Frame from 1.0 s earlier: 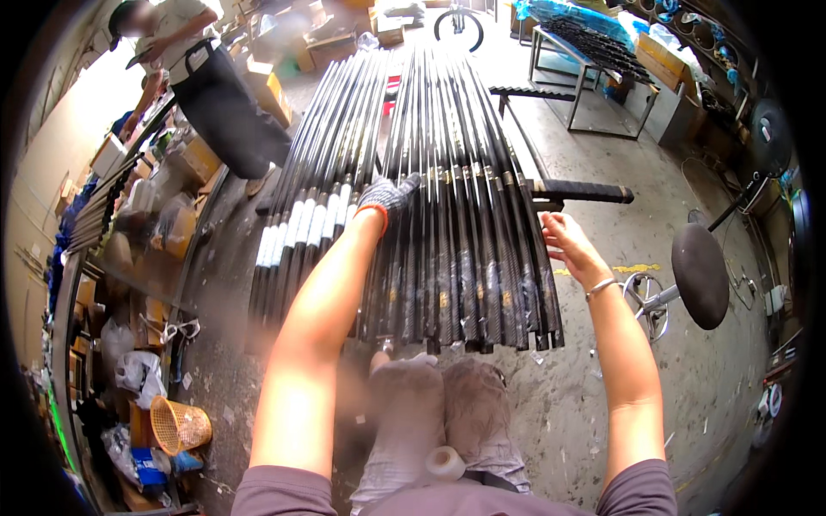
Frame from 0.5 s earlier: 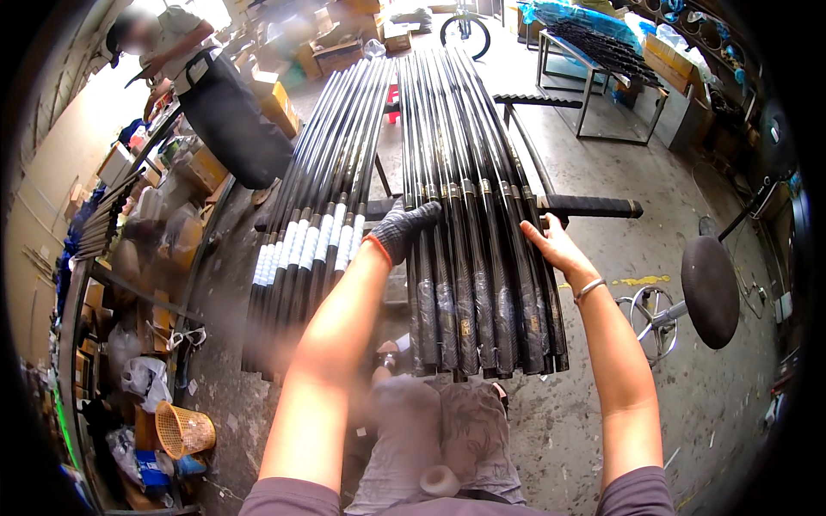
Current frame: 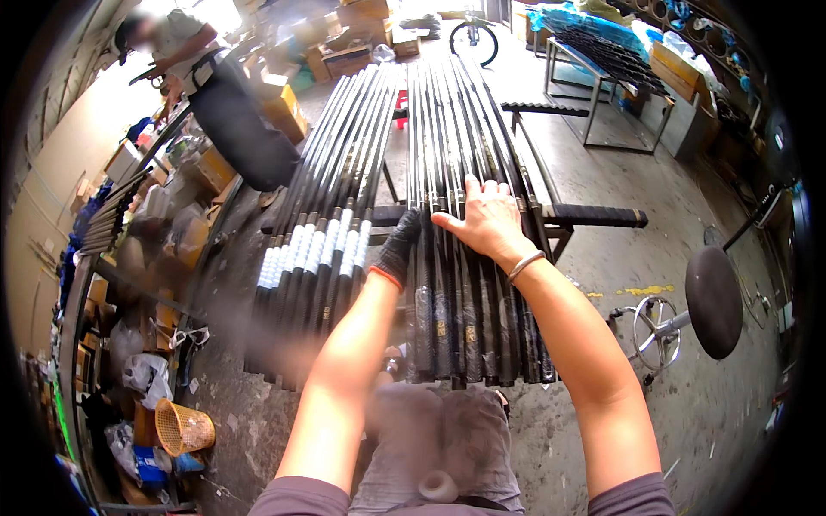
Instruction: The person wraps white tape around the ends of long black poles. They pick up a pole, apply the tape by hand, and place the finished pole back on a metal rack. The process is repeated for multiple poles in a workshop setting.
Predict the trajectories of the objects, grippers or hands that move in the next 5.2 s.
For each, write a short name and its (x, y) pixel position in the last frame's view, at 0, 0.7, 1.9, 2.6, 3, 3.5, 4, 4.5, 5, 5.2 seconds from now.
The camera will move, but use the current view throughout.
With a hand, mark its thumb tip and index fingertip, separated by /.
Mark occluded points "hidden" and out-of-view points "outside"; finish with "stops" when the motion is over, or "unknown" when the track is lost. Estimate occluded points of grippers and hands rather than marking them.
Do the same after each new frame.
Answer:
bunch of long black poles: (435, 222) (412, 222) (581, 216) (577, 224) (577, 224) (577, 224) hidden hidden hidden hidden
bunch of long black poles: hidden hidden (454, 219) (446, 233) (451, 234) (485, 221) (548, 222) (542, 228) (559, 207) (559, 207)
left hand: (410, 207)/(433, 212) (410, 204)/(418, 193) (584, 213)/(553, 190) (429, 272)/(446, 274) (450, 258)/(457, 262) (496, 252)/(496, 232) (562, 245)/(533, 225) (537, 283)/(512, 247) (409, 453)/(417, 431) (434, 493)/(452, 474)
right hand: (433, 216)/(473, 180) (397, 219)/(437, 181) (572, 226)/(580, 207) (494, 250)/(511, 213) (445, 252)/(477, 219) (487, 245)/(509, 216) (555, 245)/(568, 221) (549, 256)/(561, 234) (605, 372)/(618, 341) (599, 398)/(614, 369)

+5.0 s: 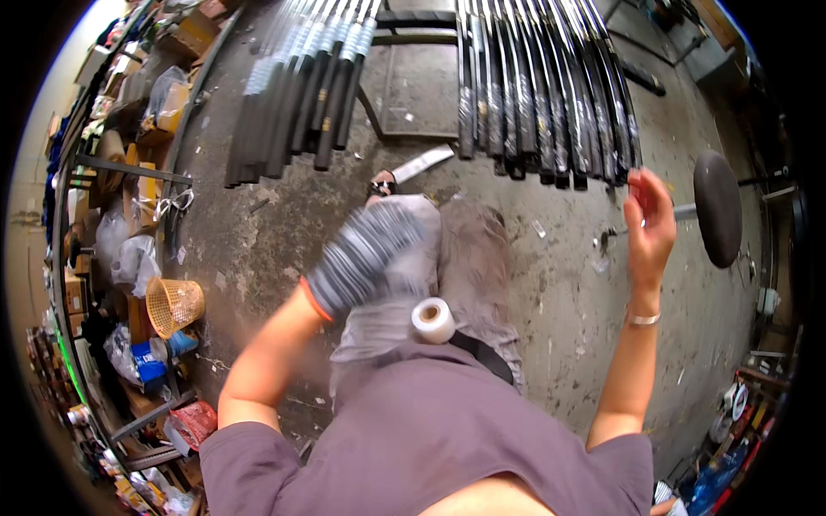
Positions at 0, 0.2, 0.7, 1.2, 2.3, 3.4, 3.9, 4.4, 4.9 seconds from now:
roll of white tape: (434, 320) (440, 326) (407, 198) outside hidden outside stops
left hand: (412, 259)/(424, 229) (433, 324)/(454, 299) (410, 230)/(399, 168) (334, 10)/outside outside (437, 189)/(421, 115) (422, 243)/(416, 203) stops
right hand: (629, 199)/(643, 171) (620, 230)/(635, 203) (582, 267)/(597, 244) (482, 287)/(488, 265) (472, 276)/(475, 264) (475, 281)/(478, 268) (482, 285)/(487, 272) (482, 283)/(487, 271) (486, 286)/(498, 270)

